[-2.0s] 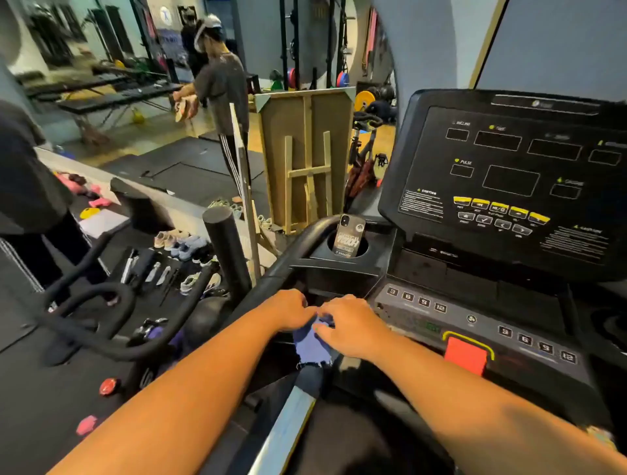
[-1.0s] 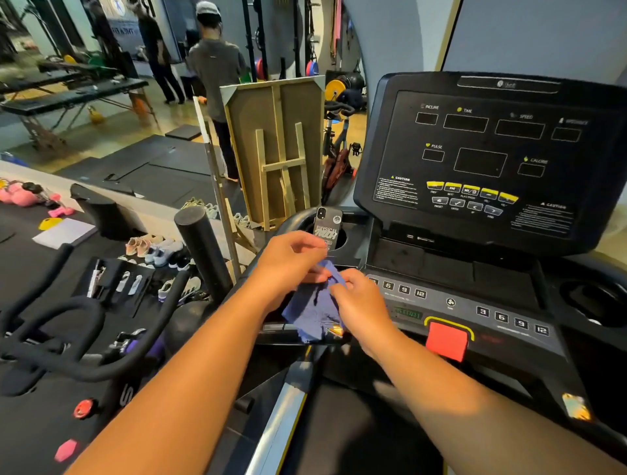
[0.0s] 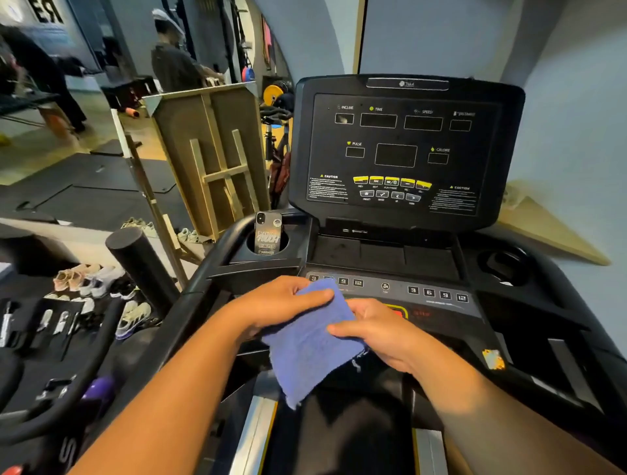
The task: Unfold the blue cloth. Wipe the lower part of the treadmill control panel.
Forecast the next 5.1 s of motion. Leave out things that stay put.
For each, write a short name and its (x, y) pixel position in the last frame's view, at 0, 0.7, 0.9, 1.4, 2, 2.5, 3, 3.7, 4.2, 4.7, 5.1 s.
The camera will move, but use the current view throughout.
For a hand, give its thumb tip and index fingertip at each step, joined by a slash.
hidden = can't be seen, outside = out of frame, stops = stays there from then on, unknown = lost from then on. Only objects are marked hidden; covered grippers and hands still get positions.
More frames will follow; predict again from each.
blue cloth: (312, 340) (277, 230) (322, 272) (310, 304) (318, 291) (335, 297) (371, 290) (441, 306) (462, 324) (460, 313) (444, 293)
left hand: (334, 292)/(319, 310) (282, 235)/(285, 243) (325, 286)/(332, 269) (325, 331)/(322, 293) (339, 312)/(327, 279) (360, 315)/(347, 282) (396, 308)/(381, 275) (468, 338)/(455, 297) (480, 360)/(484, 318) (487, 345)/(478, 305) (475, 318)/(459, 282)
right hand: (328, 332)/(321, 324) (403, 307)/(394, 310) (464, 299)/(455, 302) (512, 334)/(511, 352) (516, 349)/(509, 333) (512, 350)/(502, 343) (511, 339)/(506, 364) (505, 354)/(503, 335) (498, 361)/(498, 332) (502, 361)/(498, 336) (503, 357)/(502, 338)

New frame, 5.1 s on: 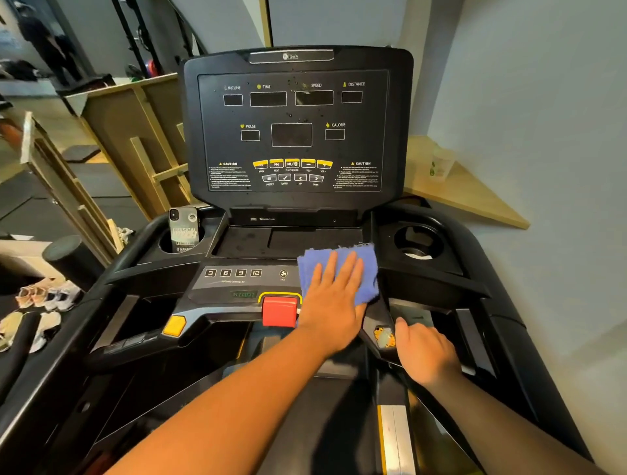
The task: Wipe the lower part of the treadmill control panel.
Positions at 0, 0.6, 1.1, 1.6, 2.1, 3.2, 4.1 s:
blue cloth: (338, 275) (348, 276) (232, 266) (341, 285) (211, 270) (321, 298) (207, 285)
left hand: (364, 298)/(357, 262) (374, 300)/(371, 265) (256, 280)/(247, 252) (363, 314)/(364, 276) (232, 286)/(221, 257) (339, 332)/(345, 291) (232, 302)/(226, 272)
right hand: (400, 334)/(404, 314) (399, 336)/(405, 316) (404, 319)/(404, 347) (405, 320)/(406, 347) (400, 325)/(401, 326) (407, 309)/(408, 325) (411, 385)/(413, 352)

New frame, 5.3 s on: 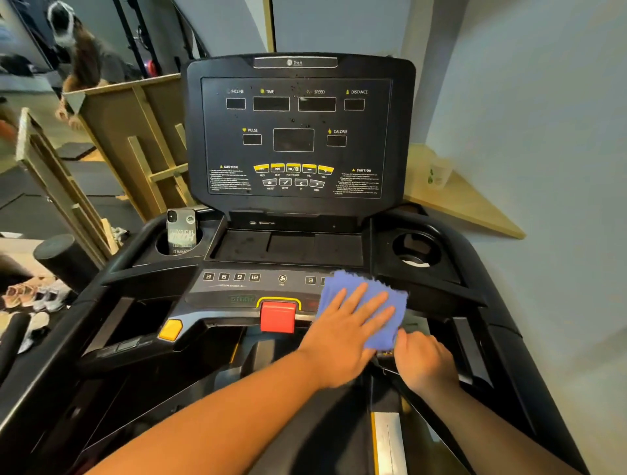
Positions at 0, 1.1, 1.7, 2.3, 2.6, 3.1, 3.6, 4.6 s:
blue cloth: (362, 309) (354, 315) (349, 307) (342, 292) (313, 286) (228, 273) (325, 294) (307, 273)
left hand: (375, 343)/(387, 303) (355, 348)/(371, 309) (362, 338)/(370, 298) (354, 321)/(357, 287) (348, 309)/(336, 273) (260, 288)/(242, 258) (340, 320)/(342, 285) (328, 296)/(324, 263)
right hand: (393, 348)/(399, 340) (395, 346)/(398, 326) (401, 330)/(405, 351) (401, 333)/(405, 333) (405, 326)/(403, 356) (399, 336)/(402, 326) (401, 328)/(411, 350) (402, 332)/(405, 347)

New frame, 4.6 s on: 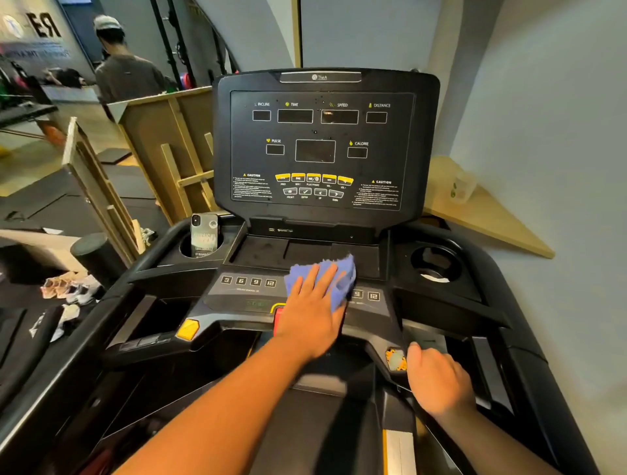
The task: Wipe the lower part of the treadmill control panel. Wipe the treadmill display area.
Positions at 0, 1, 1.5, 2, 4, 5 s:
blue cloth: (321, 281) (337, 324) (228, 201) (241, 93) (294, 89) (413, 122)
left hand: (342, 305)/(338, 272) (344, 352)/(358, 317) (169, 177)/(148, 201) (267, 116)/(256, 83) (320, 112)/(314, 79) (422, 152)/(439, 126)
right hand: (416, 347)/(419, 363) (407, 342)/(410, 356) (403, 263)/(400, 277) (398, 263)/(396, 275) (395, 257)/(398, 268) (398, 249)/(397, 258)

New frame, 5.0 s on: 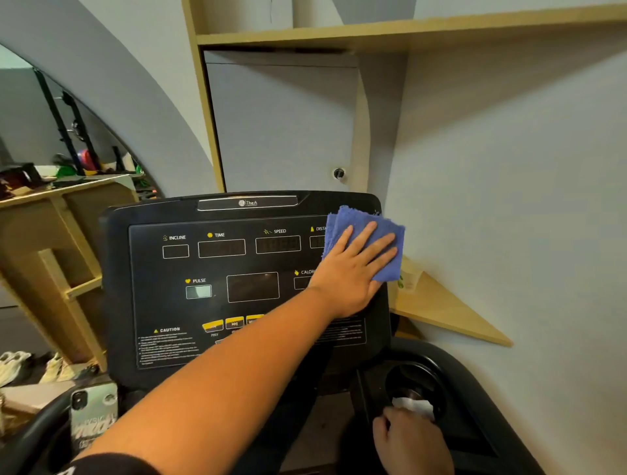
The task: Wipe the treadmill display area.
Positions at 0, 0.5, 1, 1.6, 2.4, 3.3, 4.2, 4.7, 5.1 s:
blue cloth: (363, 244) (237, 223) (233, 248) (164, 322) (244, 266) (358, 308) (362, 265) (277, 323) (344, 329)
left hand: (381, 278)/(391, 246) (272, 239)/(254, 204) (251, 279)/(257, 242) (206, 342)/(193, 305) (260, 298)/(269, 263) (361, 338)/(381, 310) (373, 301)/(389, 272) (278, 357)/(299, 327) (344, 367)/(364, 338)
right hand: (379, 402)/(377, 409) (380, 397)/(375, 407) (379, 406)/(377, 416) (384, 437)/(385, 448) (381, 414)/(383, 438) (381, 415)/(390, 440) (379, 414)/(383, 433) (383, 413)/(385, 439) (381, 413)/(385, 438)

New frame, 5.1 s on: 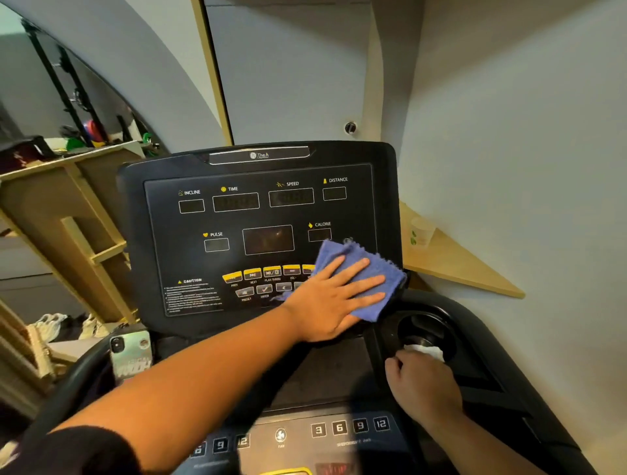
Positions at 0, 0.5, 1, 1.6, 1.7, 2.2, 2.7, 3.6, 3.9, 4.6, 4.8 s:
blue cloth: (358, 279) (201, 298) (147, 204) (174, 316) (176, 315) (315, 291) (213, 302) (374, 276) (346, 161) (364, 169) (357, 177)
left hand: (358, 314)/(377, 288) (219, 326)/(230, 293) (177, 230)/(178, 197) (192, 348)/(203, 311) (193, 348)/(208, 311) (317, 327)/(336, 304) (213, 336)/(240, 313) (373, 311)/(396, 293) (370, 186)/(377, 154) (386, 198)/(394, 166) (368, 208)/(384, 179)
right hand: (393, 354)/(397, 376) (395, 359)/(400, 381) (393, 357)/(394, 369) (395, 358)/(393, 369) (394, 357)/(392, 370) (398, 359)/(403, 381) (397, 358)/(401, 381) (394, 354)/(397, 368) (394, 353)/(397, 368) (396, 341)/(393, 349) (385, 380)/(391, 386)

